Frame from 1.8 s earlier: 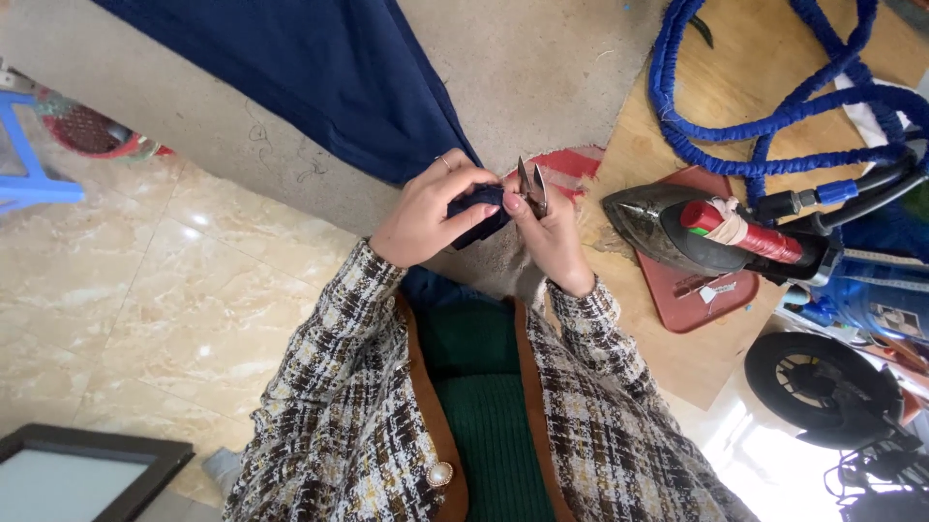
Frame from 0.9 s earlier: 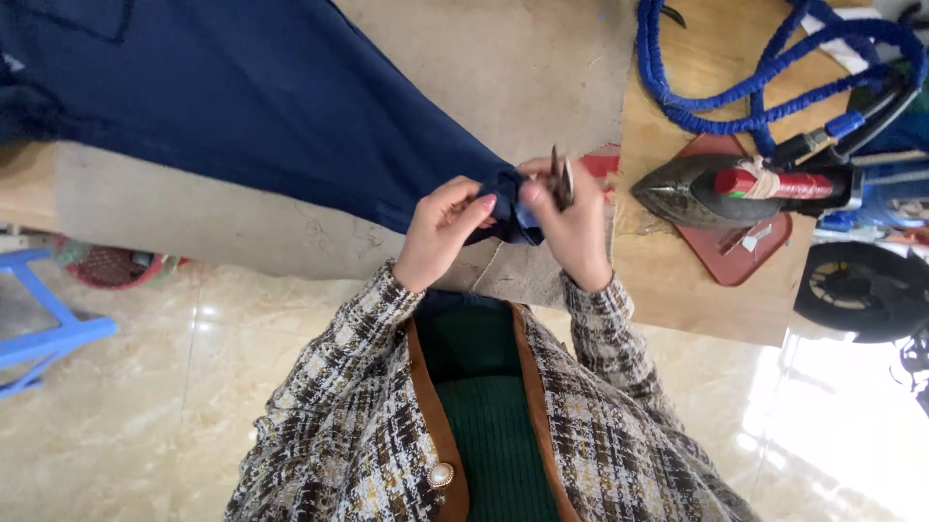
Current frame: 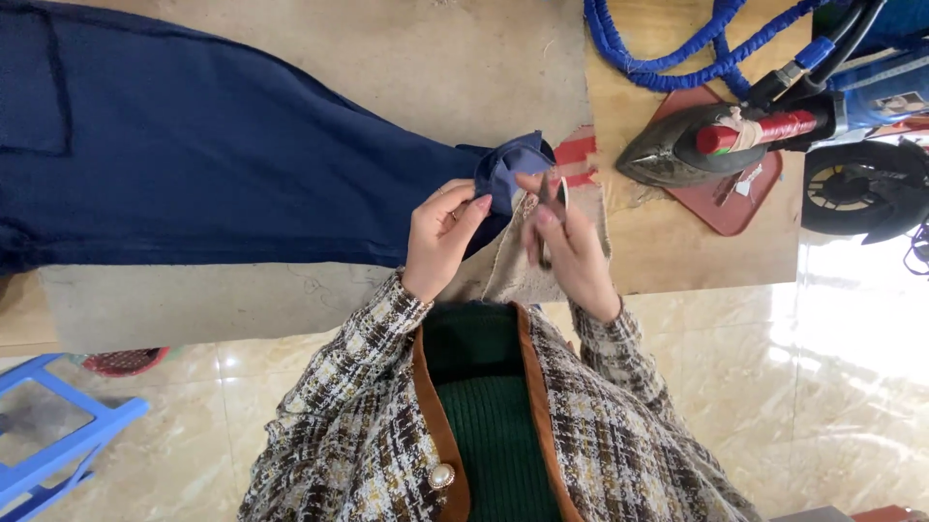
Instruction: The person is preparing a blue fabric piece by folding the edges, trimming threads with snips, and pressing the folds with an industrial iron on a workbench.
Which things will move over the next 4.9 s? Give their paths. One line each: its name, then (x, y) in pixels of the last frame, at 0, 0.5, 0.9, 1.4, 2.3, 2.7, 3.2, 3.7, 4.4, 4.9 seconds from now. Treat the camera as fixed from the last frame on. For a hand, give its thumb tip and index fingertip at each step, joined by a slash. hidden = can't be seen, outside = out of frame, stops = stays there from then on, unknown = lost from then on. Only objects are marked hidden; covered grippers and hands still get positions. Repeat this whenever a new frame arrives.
navy blue trousers: (203, 160) (208, 155) (209, 154) (210, 154) (211, 156) (212, 155) stops
metal thread snips: (549, 218) (521, 235) (519, 230) (518, 229) (515, 228) (516, 227) (519, 227) (519, 228) (549, 221) (555, 220)
left hand: (485, 201)/(493, 198) (492, 204)/(493, 194) (495, 203)/(494, 196) (497, 202)/(500, 196) (500, 204)/(498, 204) (497, 206)/(497, 207) (502, 206)/(499, 215) (501, 206)/(498, 218) (504, 215)/(509, 224) (498, 205)/(502, 214)
right hand: (537, 207)/(512, 177) (514, 231)/(510, 176) (513, 230)/(512, 178) (511, 231)/(513, 177) (510, 232)/(513, 179) (511, 233)/(514, 179) (515, 233)/(514, 182) (515, 234)/(513, 185) (524, 223)/(531, 193) (526, 215)/(527, 216)

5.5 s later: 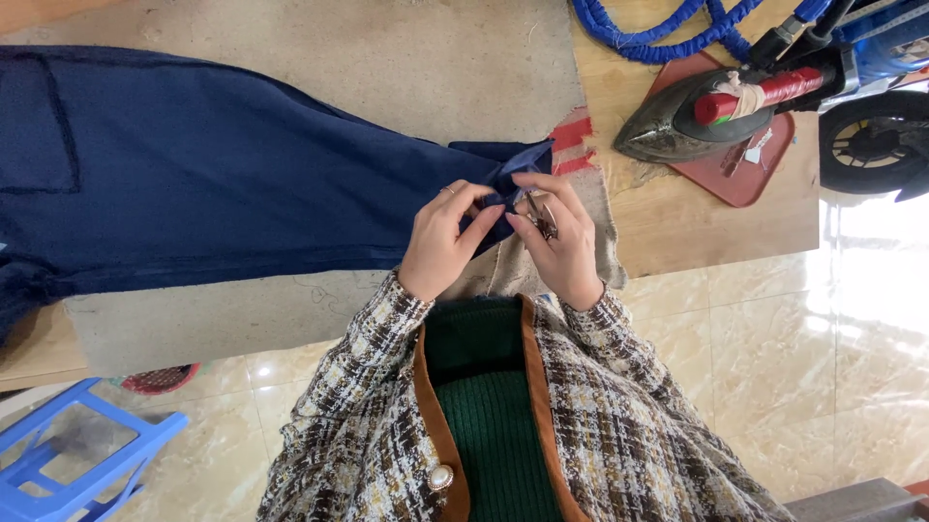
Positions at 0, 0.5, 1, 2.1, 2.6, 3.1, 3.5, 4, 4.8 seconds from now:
metal thread snips: (540, 216) (551, 211) (554, 208) (526, 221) (526, 221) (526, 221) (529, 231) (527, 223) (556, 218)
right hand: (513, 209)/(522, 210) (520, 205)/(527, 203) (555, 205)/(530, 209) (516, 221)/(527, 234) (525, 210)/(520, 244) (522, 210)/(520, 245) (525, 208)/(519, 245) (522, 209)/(520, 244) (559, 197)/(533, 200)

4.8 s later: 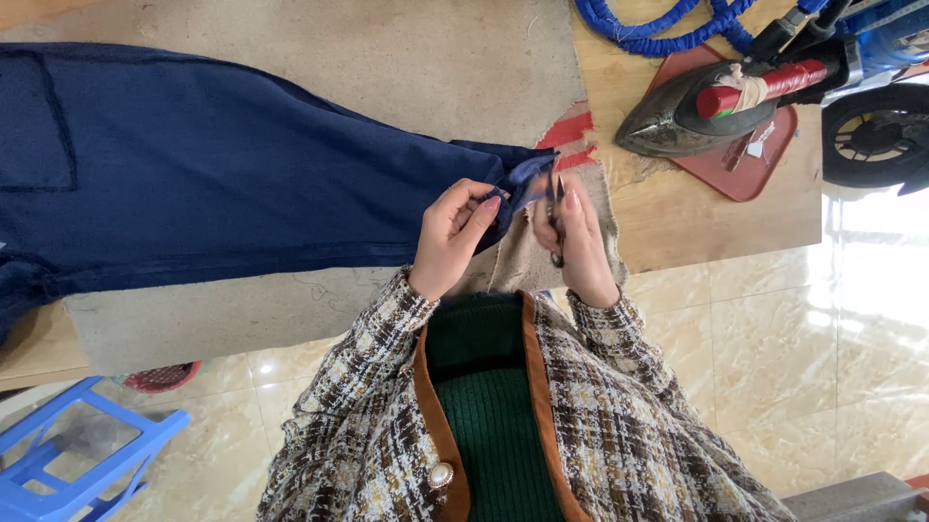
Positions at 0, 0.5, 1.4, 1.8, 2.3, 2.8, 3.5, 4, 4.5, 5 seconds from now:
navy blue trousers: (203, 173) (199, 170) (195, 171) (200, 172) (183, 184) (222, 199) (196, 211) (171, 196) stops
metal thread snips: (555, 215) (551, 218) (554, 210) (511, 235) (528, 294) (763, 238) (460, 126) (592, 217) (565, 153) (453, 173)
left hand: (496, 201)/(498, 191) (467, 175)/(471, 175) (404, 144)/(381, 116) (484, 242)/(484, 211) (487, 287)/(444, 283) (411, 242)/(375, 249) (426, 130)/(422, 99) (431, 205)/(434, 193) (338, 151)/(337, 136) (386, 156)/(417, 123)
right hand: (558, 193)/(531, 196) (517, 209)/(525, 211) (529, 207)/(537, 179) (488, 239)/(492, 230) (502, 304)/(518, 289) (685, 226)/(684, 220) (458, 137)/(448, 106) (573, 202)/(555, 197) (545, 150)/(531, 132) (438, 170)/(426, 165)

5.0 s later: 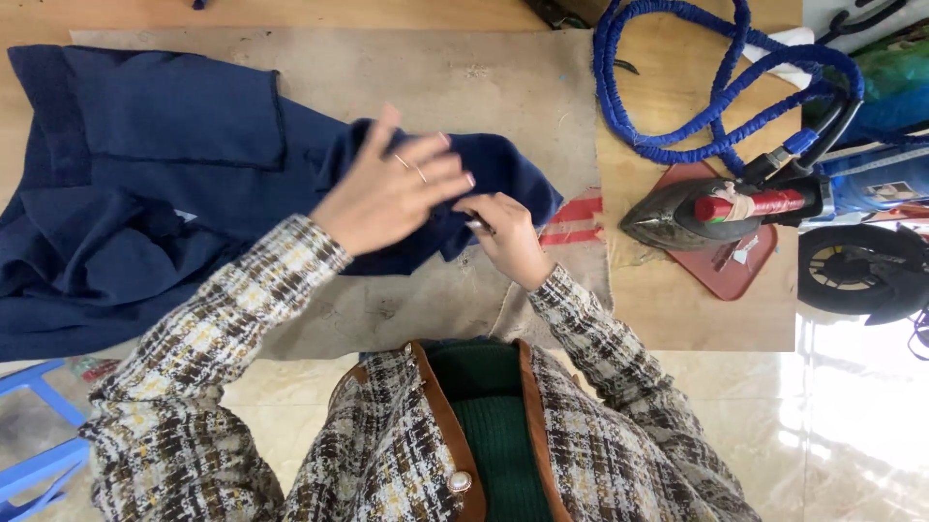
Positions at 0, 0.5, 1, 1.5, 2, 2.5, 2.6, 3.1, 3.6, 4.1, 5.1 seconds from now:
navy blue trousers: (232, 188) (233, 181) (216, 169) (228, 175) (248, 189) stops
metal thread snips: (480, 222) (556, 241) (595, 249) (586, 230) (584, 201) (480, 237) (481, 237) (482, 239) (546, 208) (485, 243) (495, 223)
left hand: (427, 196)/(461, 174) (428, 194)/(420, 206) (344, 161)/(336, 171) (413, 200)/(426, 156) (445, 187)/(457, 179) (445, 188)/(438, 194) (444, 189)/(435, 196) (455, 192)/(440, 202) (448, 195)/(438, 204) (452, 197)/(438, 205) (453, 201)/(456, 197)
right hand: (467, 217)/(458, 210) (539, 224)/(539, 226) (580, 224)/(582, 225) (560, 209)/(561, 203) (572, 185)/(574, 183) (475, 229)/(466, 179) (473, 229)/(464, 178) (473, 228)/(463, 183) (545, 189)/(533, 168) (478, 233)/(467, 186) (461, 232)/(473, 189)

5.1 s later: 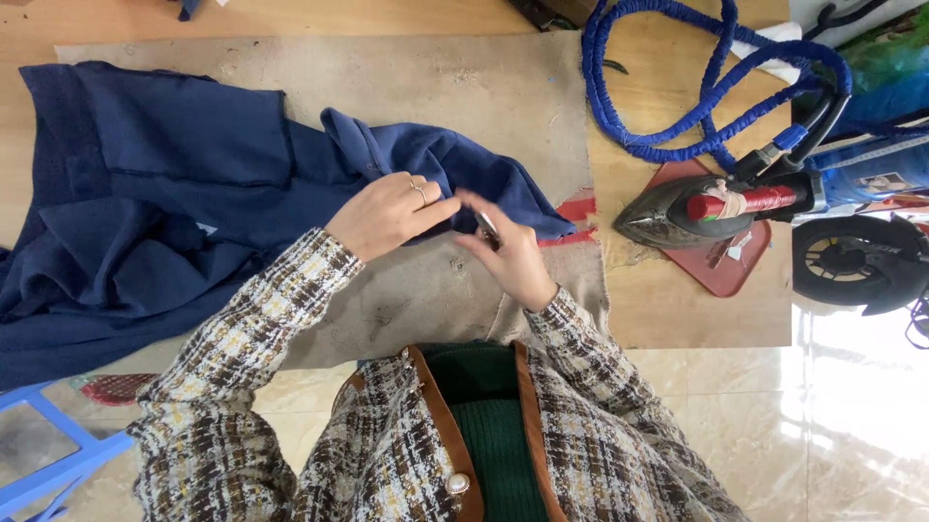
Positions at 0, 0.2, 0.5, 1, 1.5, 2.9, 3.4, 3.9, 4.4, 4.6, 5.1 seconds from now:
navy blue trousers: (239, 204) (241, 206) (298, 218) (390, 221) (373, 230) (403, 235) (406, 255) (400, 237) (391, 227) stops
metal thread snips: (488, 228) (490, 251) (604, 336) hidden hidden (630, 296) (575, 211) (600, 213) (502, 275) (490, 261) (491, 261)
left hand: (444, 208)/(448, 204) (441, 225)/(446, 224) (387, 284)/(413, 285) (108, 195)/(151, 168) (297, 163)/(305, 124) (375, 271)/(338, 260) (424, 190)/(446, 165) (481, 225)/(476, 225) (467, 225)/(456, 212) (467, 224)/(450, 215) (477, 218)/(447, 221)
right hand: (454, 238)/(465, 194) (468, 248)/(473, 242) (580, 318)/(595, 333) (846, 258)/(861, 269) (557, 195)/(541, 167) (601, 278)/(592, 270) (551, 192)/(538, 182) (584, 187)/(572, 181) (499, 248)/(486, 198) (478, 240)/(465, 195) (477, 241)/(462, 213)

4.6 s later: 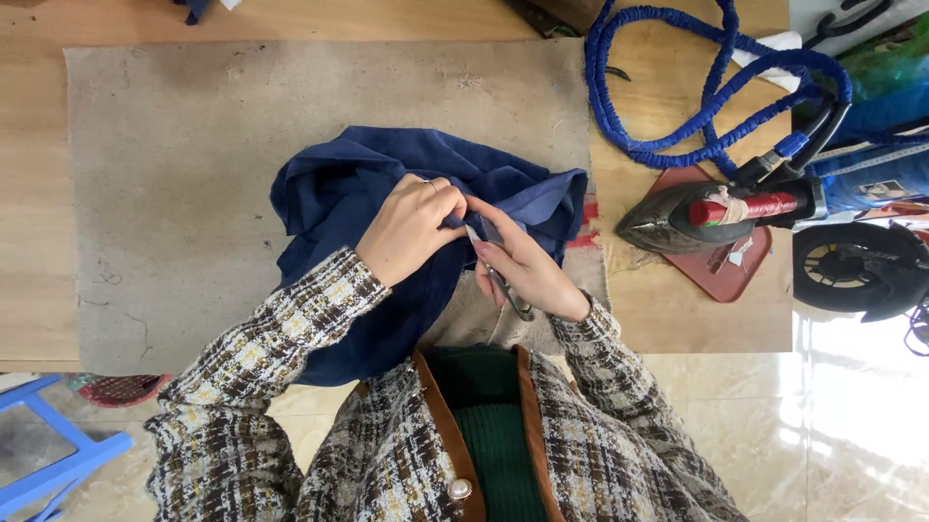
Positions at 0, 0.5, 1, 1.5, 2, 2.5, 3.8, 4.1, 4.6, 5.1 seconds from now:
metal thread snips: (492, 264) (493, 265) (496, 253) (532, 203) (525, 224) (529, 217) (490, 251) (490, 248) (499, 218) (509, 216)
left hand: (469, 227)/(453, 218) (480, 222)/(450, 224) (478, 241)/(462, 229) (465, 210)/(464, 209) (461, 194)/(453, 205) (478, 235)/(482, 224) (467, 221)/(464, 214) (466, 223)/(465, 222) (476, 262)/(478, 255) (470, 212)/(472, 211)
right hand: (480, 244)/(468, 198) (480, 244)/(464, 217) (485, 228)/(474, 227) (521, 200)/(499, 191) (498, 219)/(498, 231) (501, 213)/(498, 217) (484, 242)/(472, 209) (482, 242)/(473, 215) (493, 227)/(489, 223) (487, 220)/(488, 232)

